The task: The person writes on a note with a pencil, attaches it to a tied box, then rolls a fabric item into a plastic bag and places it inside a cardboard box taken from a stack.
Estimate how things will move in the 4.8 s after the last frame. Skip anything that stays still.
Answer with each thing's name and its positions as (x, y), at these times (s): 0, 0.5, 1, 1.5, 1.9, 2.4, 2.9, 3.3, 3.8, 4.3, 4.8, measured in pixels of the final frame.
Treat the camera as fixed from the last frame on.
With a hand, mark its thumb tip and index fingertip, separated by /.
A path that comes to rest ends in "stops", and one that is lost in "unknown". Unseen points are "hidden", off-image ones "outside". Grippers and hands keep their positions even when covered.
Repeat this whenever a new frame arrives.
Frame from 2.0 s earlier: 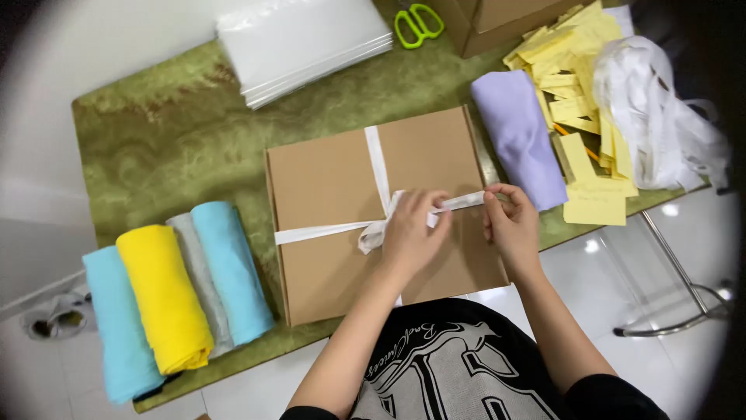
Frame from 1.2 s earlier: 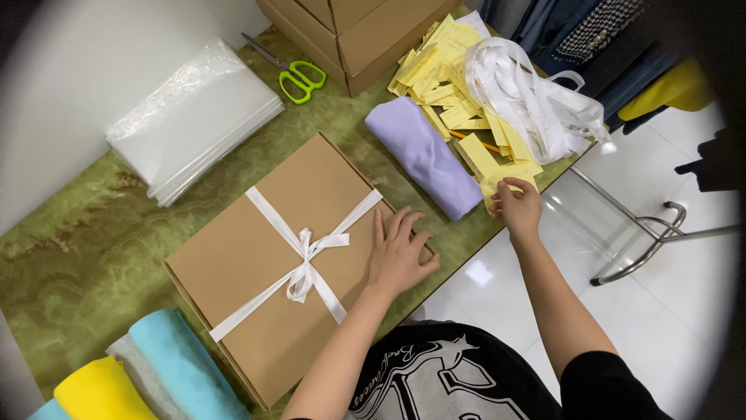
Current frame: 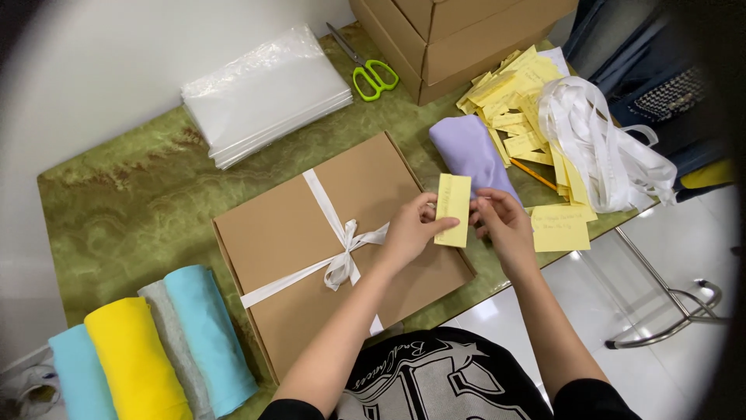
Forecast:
folded yellow note: (452, 210) (428, 223) (427, 223) (431, 232) (434, 236) (425, 225) (426, 233) (426, 224) (445, 243) (440, 237) (427, 231)
left hand: (459, 223)/(446, 206) (428, 226)/(425, 210) (420, 229)/(415, 203) (423, 231)/(421, 217) (423, 232)/(419, 229) (407, 227)/(415, 239) (429, 238)/(423, 233) (428, 223)/(423, 226) (427, 228)/(421, 219) (420, 234)/(413, 213) (403, 234)/(401, 227)
right hand: (480, 202)/(477, 191) (450, 218)/(444, 201) (454, 219)/(452, 204) (453, 230)/(451, 211) (453, 227)/(453, 220) (453, 209)/(444, 208) (444, 210)/(448, 219) (441, 214)/(445, 212) (447, 220)/(444, 206) (458, 233)/(456, 213) (520, 180)/(520, 180)

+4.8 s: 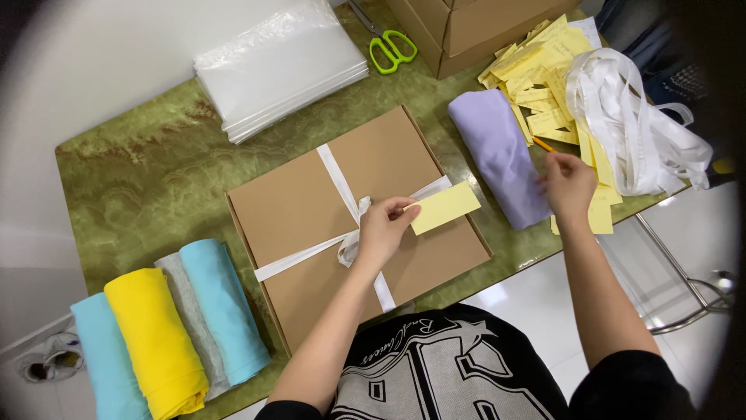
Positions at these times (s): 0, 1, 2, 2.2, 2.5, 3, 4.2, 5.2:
folded yellow note: (444, 208) (436, 231) (445, 239) (445, 239) (445, 239) (445, 239) (437, 236) (415, 227)
orange pencil with red eraser: (548, 148) (584, 138) (577, 169) (610, 167) (583, 197) (598, 130) (472, 210) (450, 233)
yellow note with two lines of handwriting: hidden (539, 145) (511, 197) (505, 187) (504, 184) (561, 73) (524, 93) (524, 93)
left hand: (419, 211)/(416, 204) (408, 232)/(408, 241) (503, 202)/(501, 166) (490, 189)/(489, 171) (493, 188)/(487, 160) (451, 193)/(452, 177) (425, 246)/(412, 242) (386, 236)/(379, 235)
right hand: (543, 158)/(542, 157) (605, 119)/(595, 120) (591, 137)/(575, 134) (628, 129)/(605, 127) (548, 172)/(545, 163) (570, 100)/(584, 104) (476, 192)/(452, 199) (406, 231)/(400, 226)

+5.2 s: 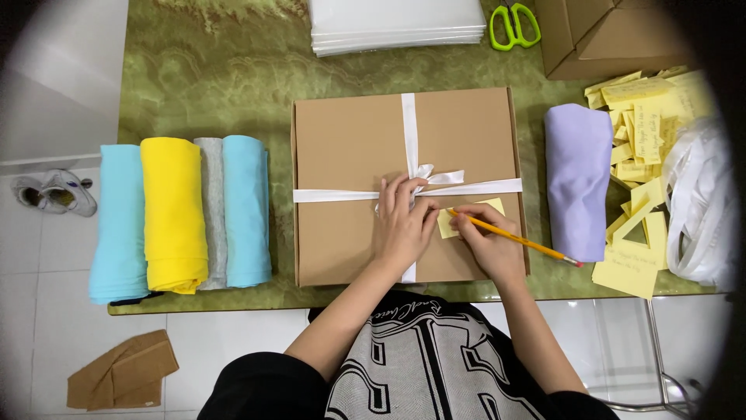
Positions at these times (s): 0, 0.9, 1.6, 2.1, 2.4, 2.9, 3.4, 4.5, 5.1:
orange pencil with red eraser: (515, 238) (502, 244) (505, 245) (507, 245) (509, 247) (515, 246) (517, 248) (524, 246) (533, 242)
left hand: (436, 213)/(431, 209) (437, 211)/(433, 210) (437, 211)/(433, 209) (437, 214)/(441, 209) (436, 215)/(442, 211) (438, 215)/(446, 212) stops
right hand: (459, 217)/(456, 210) (452, 219)/(450, 215) (455, 218)/(453, 214) (457, 219)/(457, 215) (459, 219)/(459, 215) (464, 219)/(464, 215) (467, 219)/(465, 214) (474, 218)/(472, 213) (475, 218)/(477, 211)

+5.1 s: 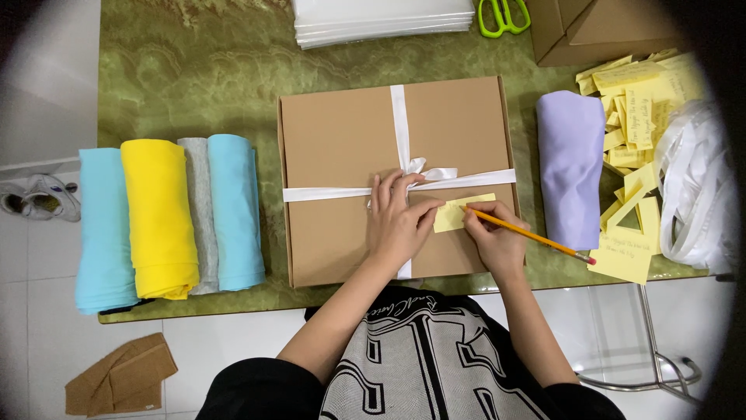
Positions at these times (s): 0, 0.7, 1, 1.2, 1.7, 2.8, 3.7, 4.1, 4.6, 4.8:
orange pencil with red eraser: (527, 233) (525, 234) (525, 236) (526, 236) (527, 236) (537, 233) (538, 234) (538, 235) (540, 236) (544, 239)
right hand: (469, 211)/(471, 204) (470, 210)/(468, 207) (471, 210)/(469, 206) (471, 212)/(470, 208) (474, 209)/(473, 205) (481, 207)/(482, 203) (484, 208)/(484, 203) (486, 207)/(487, 202) (486, 207)/(484, 204) (492, 205)/(491, 202)

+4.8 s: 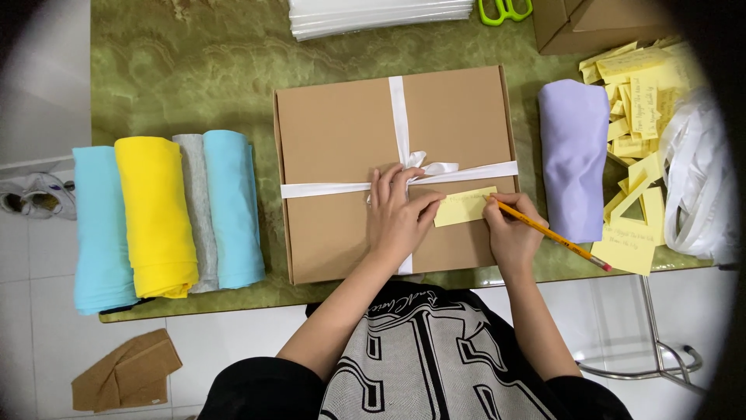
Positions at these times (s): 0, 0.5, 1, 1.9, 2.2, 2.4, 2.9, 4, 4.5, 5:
orange pencil with red eraser: (548, 232) (546, 233) (547, 235) (543, 242) (514, 235) (506, 231) (503, 234) (558, 238) (556, 236) (549, 242)
right hand: (494, 199)/(493, 195) (496, 201)/(494, 198) (499, 200)/(497, 196) (487, 196)/(493, 187) (449, 214)/(451, 207) (443, 215)/(443, 209) (445, 212)/(443, 208) (502, 195)/(503, 193) (508, 186)/(509, 181) (500, 195)/(501, 189)

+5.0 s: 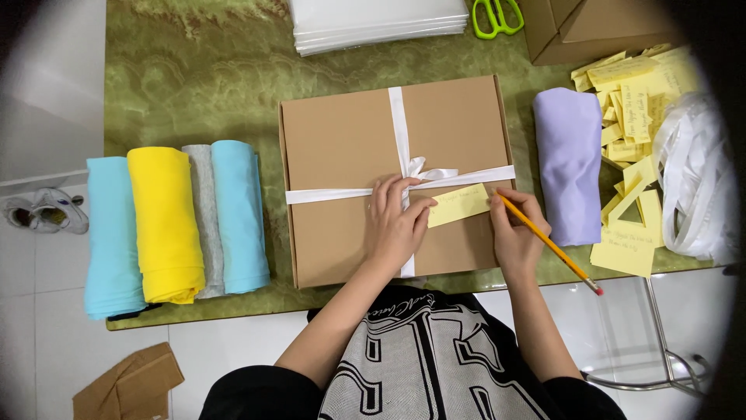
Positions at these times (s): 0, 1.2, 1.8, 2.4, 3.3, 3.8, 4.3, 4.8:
orange pencil with red eraser: (548, 241) (502, 234) (506, 234) (510, 237) (514, 231) (528, 226) (523, 228) (525, 232)
right hand: (498, 198)/(500, 192) (447, 214)/(444, 206) (451, 215)/(448, 209) (455, 214)/(453, 209) (461, 213)/(459, 207) (469, 210)/(465, 205) stops

